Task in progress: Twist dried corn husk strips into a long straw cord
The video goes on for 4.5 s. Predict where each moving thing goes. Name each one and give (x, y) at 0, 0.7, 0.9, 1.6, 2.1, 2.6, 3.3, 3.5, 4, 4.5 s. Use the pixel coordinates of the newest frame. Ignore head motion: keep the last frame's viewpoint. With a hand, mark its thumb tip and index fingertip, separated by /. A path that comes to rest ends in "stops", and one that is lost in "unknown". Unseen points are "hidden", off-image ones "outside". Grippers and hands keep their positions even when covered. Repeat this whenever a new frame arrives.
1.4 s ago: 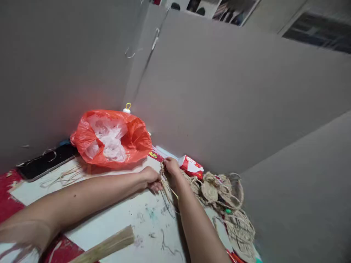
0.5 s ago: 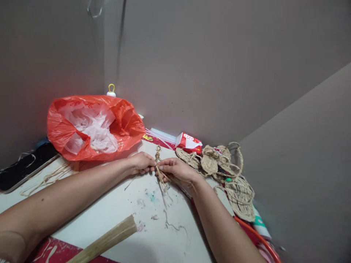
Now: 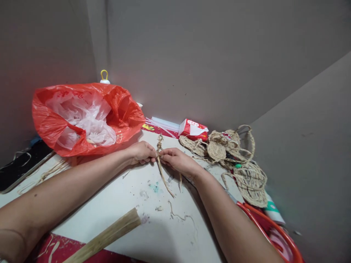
right hand: (160, 160)/(159, 163) (157, 156)/(163, 160) (158, 155)/(165, 160) (160, 159)/(166, 162) (164, 158)/(166, 163) (160, 157)/(158, 165) (156, 164)/(152, 163) (142, 170)/(144, 172) (158, 152)/(156, 158) (158, 153)/(161, 163)

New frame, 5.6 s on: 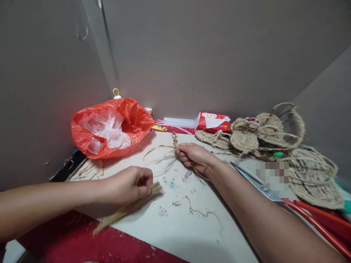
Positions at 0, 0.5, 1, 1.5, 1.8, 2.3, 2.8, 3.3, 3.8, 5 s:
wide tapered corn husk: (129, 207) (160, 196) (182, 196) (188, 198) (181, 196) (180, 195) (186, 201) (187, 198) (183, 200) (151, 181)
thin corn husk strip: hidden hidden hidden hidden hidden hidden hidden (178, 174) (56, 136) (169, 157)
left hand: (154, 192)/(149, 193) (166, 165)/(157, 162) (179, 162)/(173, 163) (177, 163)/(173, 160) (173, 163)/(169, 161) (176, 162)/(172, 160) (180, 159)/(175, 161) (179, 152)/(174, 153) (44, 83)/(42, 84) (167, 146)/(168, 147)
right hand: (175, 146)/(181, 151) (179, 141)/(181, 147) (177, 140)/(177, 150) (175, 141)/(175, 151) (174, 141)/(174, 151) (175, 140)/(174, 150) (173, 140)/(173, 151) (173, 141)/(173, 151) (170, 142)/(171, 151) (167, 144)/(170, 152)

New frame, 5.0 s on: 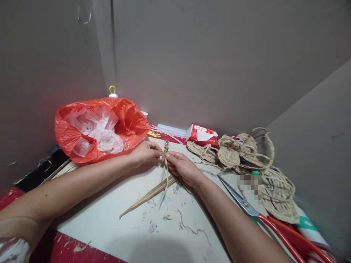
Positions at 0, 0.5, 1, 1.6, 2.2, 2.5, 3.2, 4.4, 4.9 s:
thin corn husk strip: (163, 167) (161, 172) (158, 179) (156, 194) (179, 200) (181, 198) (182, 197) (169, 175) (178, 197)
left hand: (162, 155)/(163, 156) (161, 157)/(161, 160) (161, 157)/(160, 160) (165, 166)/(166, 162) (165, 160)/(164, 167) (164, 161)/(164, 166) (168, 164)/(164, 166) (167, 163)/(164, 166) (167, 159)/(162, 163)
right hand: (163, 154)/(164, 161) (161, 158)/(167, 166) (160, 160)/(164, 168) (162, 159)/(170, 165) (163, 160)/(168, 167) (162, 164)/(169, 170) (168, 168)/(171, 174) (156, 186)/(157, 192) (164, 157)/(166, 164)

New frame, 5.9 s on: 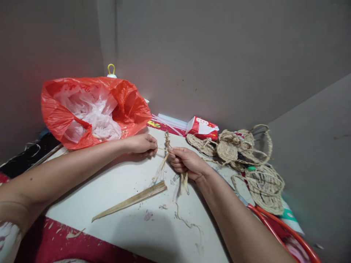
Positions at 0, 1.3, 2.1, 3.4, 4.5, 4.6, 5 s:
twisted corn husk cord: (167, 145) (174, 141) stops
wide tapered corn husk: (132, 200) (115, 188) (105, 191) (144, 194) (161, 203) stops
left hand: (157, 148)/(155, 153) (149, 170)/(143, 163) (141, 172)/(136, 170) (151, 162)/(146, 163) (163, 167)/(153, 169) (164, 168)/(154, 170) (171, 218)/(157, 217)
right hand: (167, 149)/(176, 157) (175, 144)/(183, 148) (174, 145)/(183, 149) (173, 145)/(181, 150) (164, 144)/(173, 154) stops

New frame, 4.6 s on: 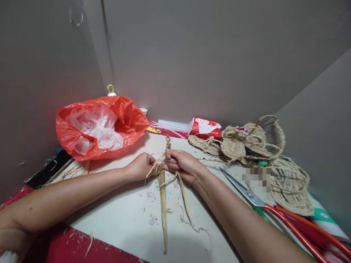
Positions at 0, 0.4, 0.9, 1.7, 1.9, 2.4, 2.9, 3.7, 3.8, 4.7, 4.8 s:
twisted corn husk cord: (168, 145) (169, 145) (167, 145) (163, 147) stops
wide tapered corn husk: (163, 206) (164, 204) (162, 208) (156, 200) stops
thin corn husk strip: hidden (153, 208) (152, 185) (151, 165) (155, 166) (152, 170) (161, 175) (164, 185) (166, 185) hidden hidden
left hand: (165, 172)/(155, 174) (161, 213)/(152, 214) unknown
right hand: (163, 149)/(171, 157) (163, 150)/(171, 156) (163, 150)/(172, 158) (164, 151)/(170, 159) (163, 152)/(169, 160) (160, 154)/(168, 161) (158, 153)/(167, 161) (157, 153)/(163, 160) (158, 154)/(165, 161) (163, 160)/(168, 167) (164, 160)/(167, 168)

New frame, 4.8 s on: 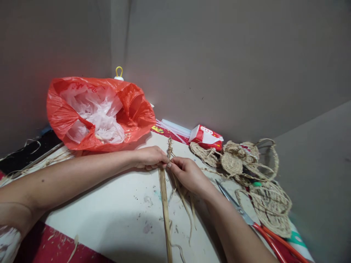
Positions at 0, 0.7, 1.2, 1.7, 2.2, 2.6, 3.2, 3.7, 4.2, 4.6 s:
left hand: (171, 163)/(166, 166) (170, 162)/(163, 164) (172, 161)/(168, 166) (176, 159)/(170, 163) (168, 161)/(163, 168) (167, 168)/(164, 170) (172, 164)/(163, 169) (171, 164)/(172, 169) (172, 164)/(165, 168) (171, 165)/(166, 170)
right hand: (167, 164)/(169, 172) (168, 165)/(170, 176) (157, 186)/(160, 194) (169, 154)/(171, 166) (168, 158)/(178, 170) (165, 159)/(176, 171) (169, 156)/(175, 166) (168, 160)/(173, 168) (167, 166)/(170, 174) (171, 168)/(169, 175)

